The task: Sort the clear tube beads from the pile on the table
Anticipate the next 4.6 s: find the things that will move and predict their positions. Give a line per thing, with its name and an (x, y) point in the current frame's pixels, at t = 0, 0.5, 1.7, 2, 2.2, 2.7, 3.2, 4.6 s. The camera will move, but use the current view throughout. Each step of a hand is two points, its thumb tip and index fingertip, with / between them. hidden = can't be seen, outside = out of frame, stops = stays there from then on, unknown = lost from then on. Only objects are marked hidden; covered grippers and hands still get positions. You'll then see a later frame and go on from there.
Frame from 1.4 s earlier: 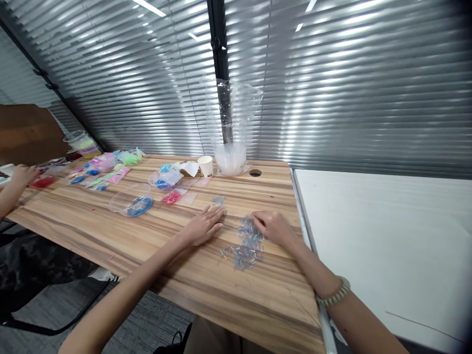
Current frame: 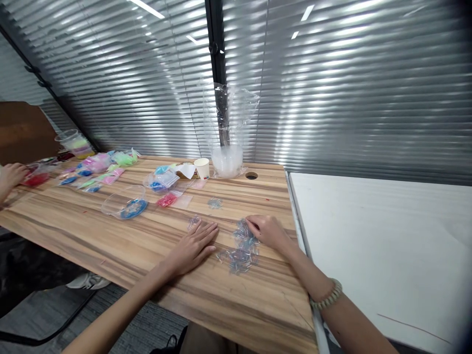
left hand: (216, 249)/(222, 230) (216, 263)/(225, 241) (216, 266)/(226, 247) unknown

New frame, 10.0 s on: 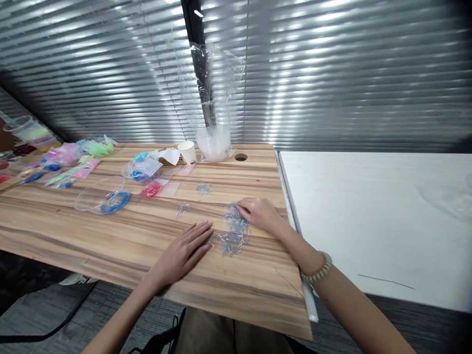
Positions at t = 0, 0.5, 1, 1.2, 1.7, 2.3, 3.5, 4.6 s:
left hand: (206, 249)/(214, 232) (206, 249)/(214, 231) (207, 249)/(215, 231) (206, 249)/(215, 231) (206, 249)/(214, 229) (232, 250)/(239, 223) (228, 218)/(235, 213) (197, 204)/(196, 202)
right hand: (239, 208)/(240, 213) (239, 206)/(238, 213) (242, 200)/(239, 207) (247, 195)/(243, 201) (252, 193)/(249, 200) (246, 196)/(243, 202) (245, 196)/(242, 201) (249, 193)/(245, 197)

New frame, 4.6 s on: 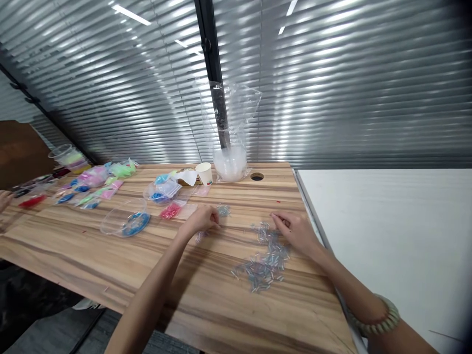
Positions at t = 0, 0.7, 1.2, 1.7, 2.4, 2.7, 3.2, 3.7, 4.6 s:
clear tube bead: hidden hidden hidden (254, 224) (257, 222) (254, 222) (253, 227) (247, 224) (229, 200)
clear tube bead: hidden hidden hidden hidden hidden hidden (261, 228) (253, 228) (251, 216)
left hand: (217, 226)/(216, 224) (244, 232)/(248, 224) (258, 226)/(261, 227) (253, 222)/(256, 225) (257, 220)/(259, 226) (254, 223)/(257, 225) (251, 230)/(254, 229) (246, 227)/(249, 227) (228, 201)/(233, 200)
right hand: (274, 216)/(269, 220) (273, 219)/(267, 222) (272, 219)/(268, 223) (269, 220)/(262, 219) (270, 219)/(265, 223) (268, 220)/(264, 224) (264, 230)/(258, 231) (257, 233)/(250, 232) (251, 217)/(249, 220)

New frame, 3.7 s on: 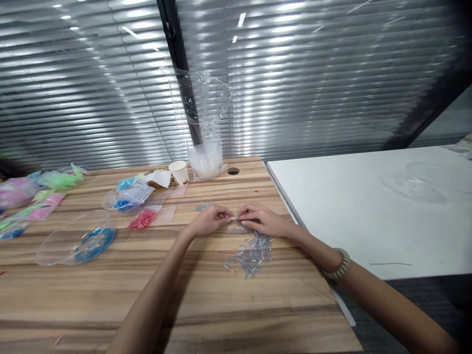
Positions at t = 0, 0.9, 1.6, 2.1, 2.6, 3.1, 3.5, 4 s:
clear tube bead: (232, 217) (211, 197) (208, 198) hidden hidden hidden hidden hidden
clear tube bead: (239, 219) (234, 210) (215, 207) (234, 216) (235, 213) (188, 234) hidden hidden
left hand: (232, 220)/(235, 220) (211, 198)/(215, 196) (209, 197)/(212, 195) (218, 205)/(220, 206) (234, 233)/(242, 231) (249, 252)/(252, 250) (235, 236)/(238, 231) (232, 234)/(240, 218)
right hand: (243, 224)/(236, 224) (234, 210)/(233, 214) (217, 206)/(216, 212) (235, 216)/(234, 220) (236, 212)/(235, 216) (190, 232)/(189, 233) (247, 209)/(244, 212) (258, 217)/(253, 219)

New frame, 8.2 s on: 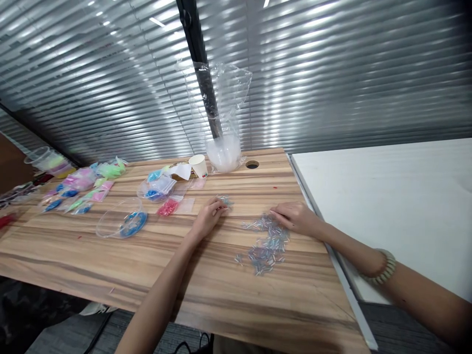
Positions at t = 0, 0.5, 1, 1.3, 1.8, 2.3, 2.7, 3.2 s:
left hand: (225, 208)/(228, 211) (244, 223)/(248, 222) (241, 223)/(243, 226) (240, 223)/(242, 227) stops

